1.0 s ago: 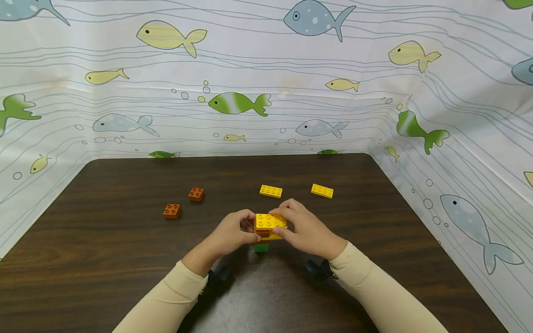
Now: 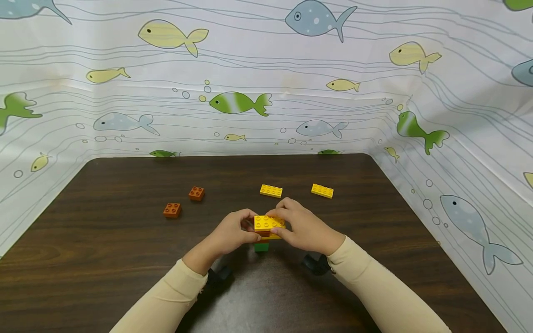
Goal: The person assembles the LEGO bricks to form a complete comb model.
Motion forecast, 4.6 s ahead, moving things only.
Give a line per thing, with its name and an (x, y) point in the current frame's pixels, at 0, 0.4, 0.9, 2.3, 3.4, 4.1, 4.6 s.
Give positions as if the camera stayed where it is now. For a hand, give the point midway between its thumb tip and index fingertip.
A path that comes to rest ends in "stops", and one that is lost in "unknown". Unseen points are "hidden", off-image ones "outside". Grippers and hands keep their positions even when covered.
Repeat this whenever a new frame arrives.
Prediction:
left hand: (256, 232) (256, 226) (255, 226) (246, 225) (179, 194) (163, 199) (166, 208)

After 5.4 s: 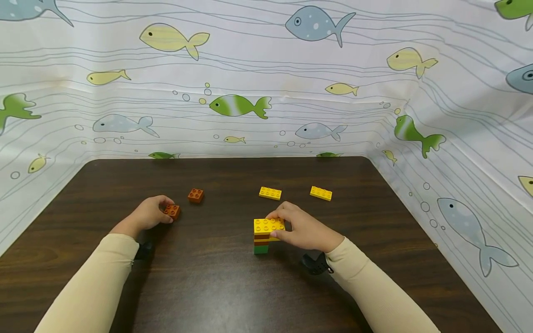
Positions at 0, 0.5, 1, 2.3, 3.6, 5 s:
brown 2x2 LEGO brick: (172, 212) (174, 207) (186, 201) (242, 209) (261, 221) (262, 222)
left hand: (166, 215) (169, 211) (184, 204) (239, 213) (259, 226) (259, 227)

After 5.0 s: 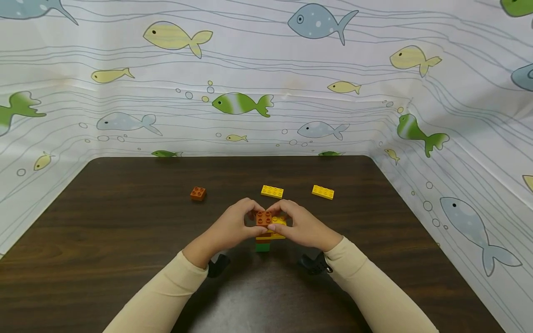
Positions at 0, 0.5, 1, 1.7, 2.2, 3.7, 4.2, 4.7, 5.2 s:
yellow 2x4 LEGO plate: (272, 191) (272, 191) (272, 191) (272, 191) (272, 191) (272, 188) (273, 186) (271, 193) (273, 203)
right hand: (263, 223) (264, 224) (267, 210) (274, 189) (271, 189) (269, 191) (271, 189) (270, 197) (272, 207)

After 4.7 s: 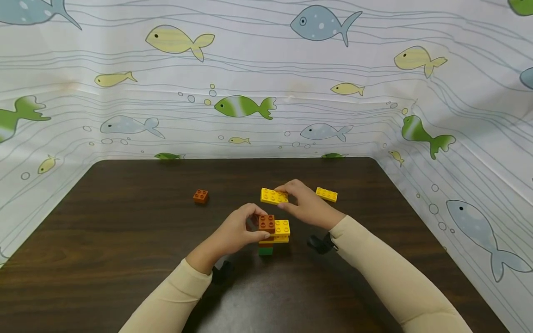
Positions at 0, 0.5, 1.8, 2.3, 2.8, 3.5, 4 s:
yellow 2x4 LEGO plate: (274, 197) (276, 207) (276, 219) stops
right hand: (273, 200) (274, 210) (274, 224) stops

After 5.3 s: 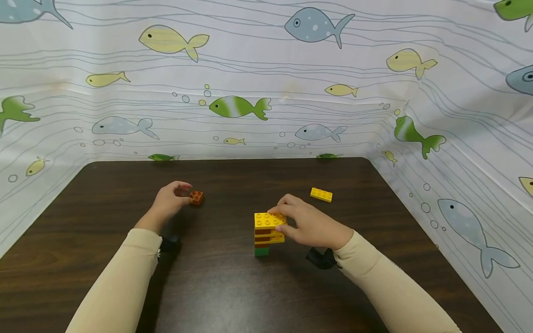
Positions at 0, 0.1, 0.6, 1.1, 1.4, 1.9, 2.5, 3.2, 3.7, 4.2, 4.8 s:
brown 2x2 LEGO brick: (196, 198) (196, 198) (195, 198) (196, 196) (196, 196) (198, 192) (213, 184) (240, 194) (253, 204) (262, 213) (263, 215)
left hand: (185, 193) (184, 194) (186, 196) (190, 199) (190, 199) (193, 194) (209, 187) (235, 197) (249, 207) (258, 217) (259, 221)

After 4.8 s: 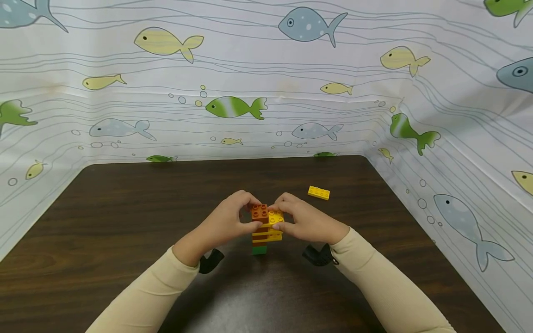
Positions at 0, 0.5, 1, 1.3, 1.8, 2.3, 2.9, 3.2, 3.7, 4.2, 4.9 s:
yellow 2x4 LEGO plate: (319, 192) (319, 192) (319, 192) (319, 192) (319, 192) (318, 192) (318, 191) (317, 192) (317, 193) (312, 189) (293, 193)
right hand: (266, 223) (260, 217) (259, 216) (258, 217) (274, 202) (297, 194) (313, 189) (316, 192) (316, 194) (311, 190) (290, 194)

